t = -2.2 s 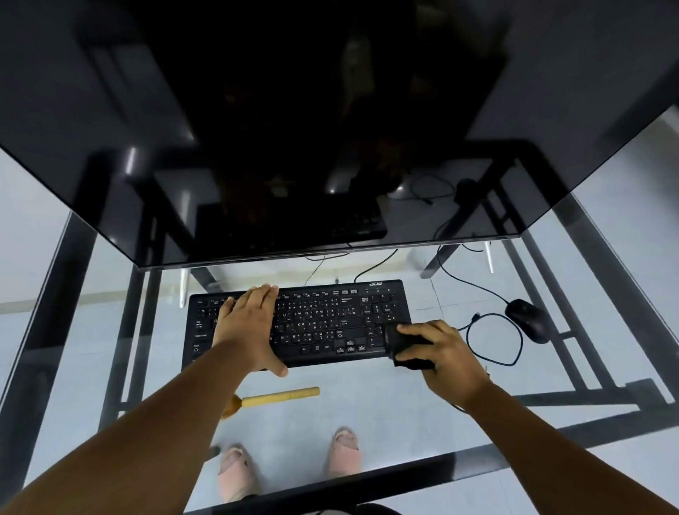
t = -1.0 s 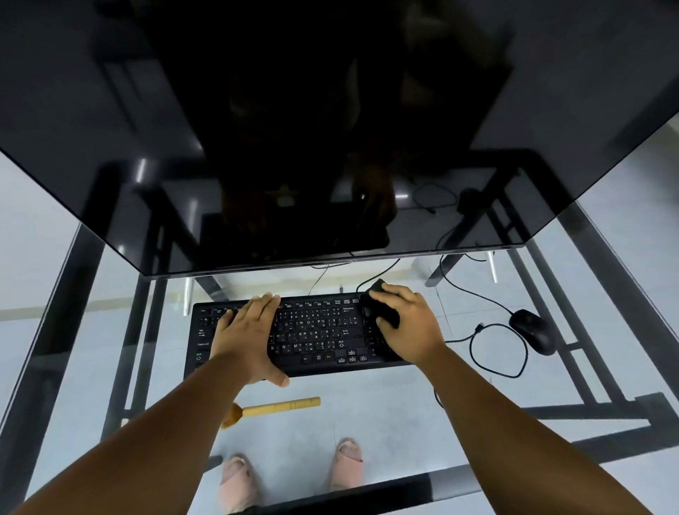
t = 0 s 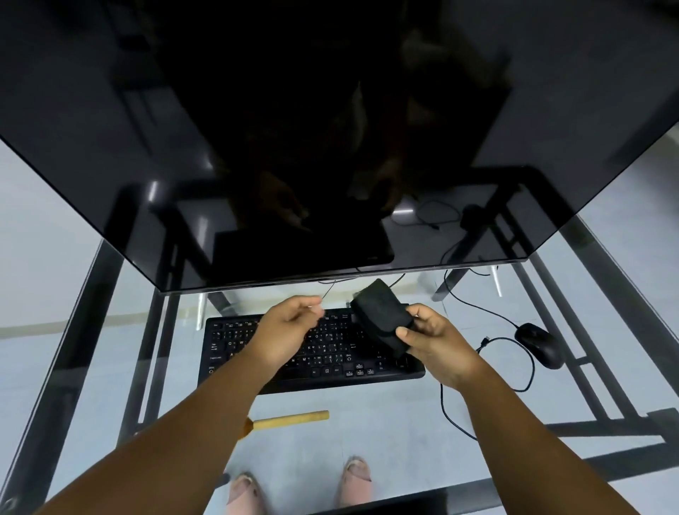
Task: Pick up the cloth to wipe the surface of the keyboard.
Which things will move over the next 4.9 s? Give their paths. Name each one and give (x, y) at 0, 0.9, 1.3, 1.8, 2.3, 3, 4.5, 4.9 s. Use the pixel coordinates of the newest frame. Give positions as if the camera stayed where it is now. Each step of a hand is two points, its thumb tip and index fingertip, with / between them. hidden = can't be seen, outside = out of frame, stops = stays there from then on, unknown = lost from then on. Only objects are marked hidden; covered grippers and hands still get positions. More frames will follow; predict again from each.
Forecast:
black cloth: (382, 314) (343, 318) (329, 326) (318, 342) (318, 348) (323, 357) (308, 333) (268, 372)
left hand: (319, 309)/(324, 298) (326, 310)/(316, 310) (306, 316)/(293, 322) (294, 341)/(285, 328) (302, 351)/(294, 342) (299, 344)/(299, 338) (301, 340)/(304, 322) (263, 341)/(273, 338)
right hand: (393, 330)/(394, 321) (358, 336)/(361, 313) (348, 326)/(349, 325) (338, 338)/(343, 326) (339, 373)/(352, 353) (333, 350)/(316, 335) (331, 317)/(329, 301) (326, 334)/(322, 323)

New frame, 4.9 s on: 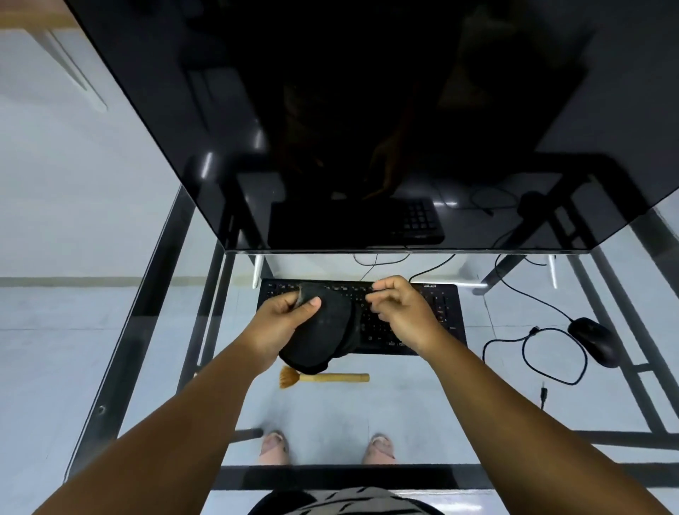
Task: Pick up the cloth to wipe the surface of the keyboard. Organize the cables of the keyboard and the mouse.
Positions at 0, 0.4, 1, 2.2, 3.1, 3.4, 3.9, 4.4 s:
black cloth: (318, 329) (274, 370) (270, 382) (294, 402) (296, 390) stops
small wooden brush: (325, 378) (325, 378) (338, 392) (342, 400) (352, 378) stops
black keyboard: (361, 316) (361, 316) (361, 316) (361, 316) (356, 316) (360, 308) (361, 285) (362, 281)
left hand: (318, 300)/(326, 299) (280, 348)/(281, 331) (274, 375)/(273, 345) (293, 381)/(252, 353) (316, 346)/(265, 296) (316, 340)/(267, 290) (314, 320)/(274, 272) (315, 308)/(278, 263)
right hand: (375, 302)/(371, 291) (324, 376)/(322, 356) (349, 398)/(351, 395) (348, 380)/(359, 377) (423, 363)/(456, 303) (430, 349)/(457, 294) (427, 321)/(452, 274) (426, 311)/(449, 268)

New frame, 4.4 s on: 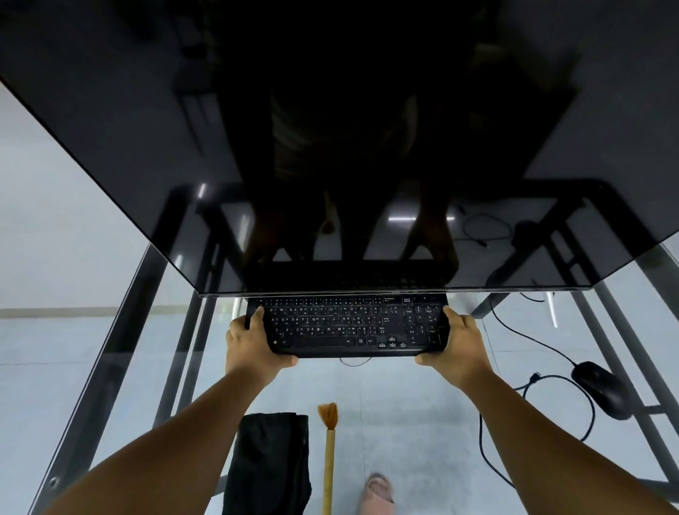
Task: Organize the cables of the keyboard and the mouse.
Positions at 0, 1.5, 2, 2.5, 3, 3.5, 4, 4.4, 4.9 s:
black wired mouse: (603, 390) (600, 381) (581, 343) (530, 313) (522, 311) (519, 325) (529, 319) (537, 314) (550, 316)
left hand: (296, 356)/(256, 306) (454, 377)/(428, 325) (454, 376)/(420, 313) (450, 378)/(415, 317) (448, 378)/(413, 317) (449, 381)/(415, 328) (448, 379)/(414, 318) (447, 380)/(413, 317) (437, 380)/(414, 323)
right hand: (417, 357)/(441, 307) (589, 393)/(598, 361) (566, 347)/(586, 337) (512, 312)/(527, 314) (506, 307)/(524, 309) (516, 334)/(536, 320) (509, 327)/(530, 325) (513, 321)/(536, 318) (508, 374)/(503, 364)

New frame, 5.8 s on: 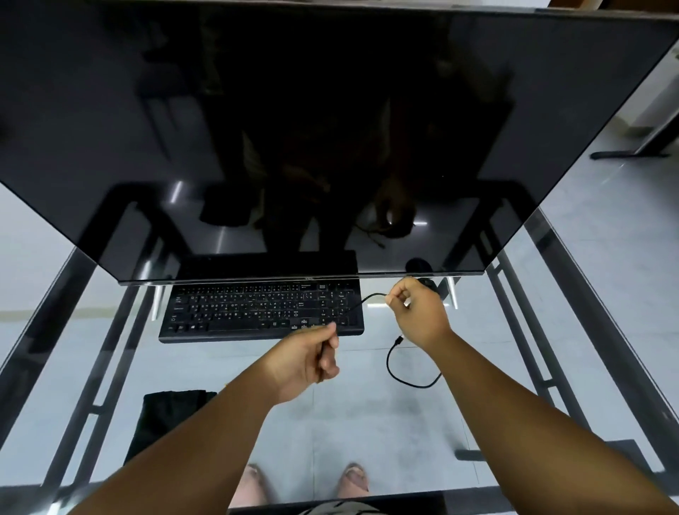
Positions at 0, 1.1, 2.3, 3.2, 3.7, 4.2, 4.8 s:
black USB cable: (388, 324) (361, 318) (341, 331) (369, 294) (353, 316) (352, 300) (352, 300)
left hand: (337, 325)/(335, 346) (298, 308)/(297, 298) (254, 291)/(256, 282) (333, 311)/(339, 339) (310, 293)/(316, 309) (307, 285)/(330, 289) (311, 282)/(337, 285)
right hand: (388, 297)/(392, 301) (358, 317)/(349, 321) (377, 347)/(373, 356) (385, 305)/(380, 303) (374, 331)/(374, 332) (370, 317)/(371, 317) (375, 305)/(374, 300)

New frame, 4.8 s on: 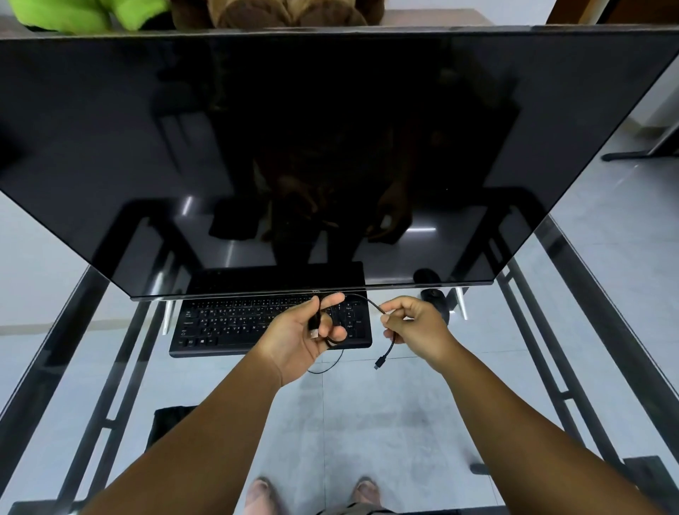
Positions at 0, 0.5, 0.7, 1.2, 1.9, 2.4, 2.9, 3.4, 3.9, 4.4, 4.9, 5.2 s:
black USB cable: (359, 314) (358, 310) (356, 312) (359, 309) (358, 313) (352, 313) (350, 315) (355, 320) (361, 320) (370, 314) (386, 321) (396, 320)
left hand: (318, 297)/(343, 299) (322, 296)/(344, 303) (323, 296)/(335, 304) (336, 295)/(343, 305) (342, 300)/(351, 319) (332, 299)/(341, 310) (330, 298)/(335, 311) (333, 299)/(341, 315) (337, 298)/(356, 312) (346, 286)/(365, 299) (374, 316)/(380, 327) (385, 315)/(388, 319)
right hand: (383, 318)/(381, 313) (387, 305)/(386, 303) (385, 302)/(385, 302) (384, 302)/(382, 301) (370, 326)/(367, 324) (372, 299)/(367, 325) (371, 303)/(366, 287) (375, 312)/(370, 312) (370, 323)/(377, 315) (383, 318)/(394, 307) (401, 319)/(413, 315) (426, 335)/(423, 320)

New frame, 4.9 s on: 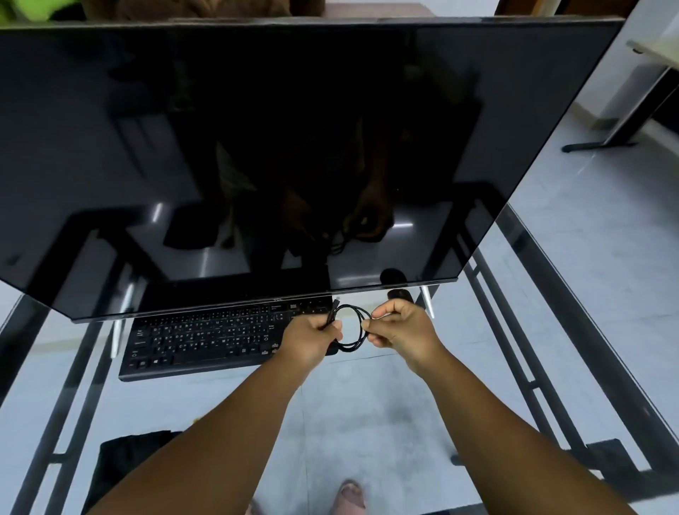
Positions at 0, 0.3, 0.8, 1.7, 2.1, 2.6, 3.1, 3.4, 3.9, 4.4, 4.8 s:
black cloth: (125, 459) (125, 459) (125, 459) (125, 459) (125, 459) (125, 459) (141, 491) (139, 475) (88, 379) outside outside
small wooden brush: hidden hidden hidden hidden (196, 449) (196, 449) (186, 485) (191, 462) (153, 347) outside outside
black USB cable: (349, 327) (362, 325) (364, 314) (366, 319) (366, 319) (366, 319) (366, 319) (366, 319) (366, 319) hidden hidden
left hand: (337, 323)/(343, 334) (350, 320)/(353, 324) (356, 306)/(347, 313) (360, 319)/(342, 306) (317, 323)/(313, 313) (148, 401)/(141, 389) (130, 479)/(107, 474) (133, 462)/(124, 456) (73, 360)/(73, 341) outside outside
right hand: (363, 324)/(375, 320) (392, 338)/(389, 323) (384, 361)/(385, 335) (384, 362)/(385, 334) (369, 364)/(371, 336) (240, 416)/(243, 418) (186, 466)/(202, 470) (195, 440)/(206, 446) (151, 330)/(169, 332) outside outside

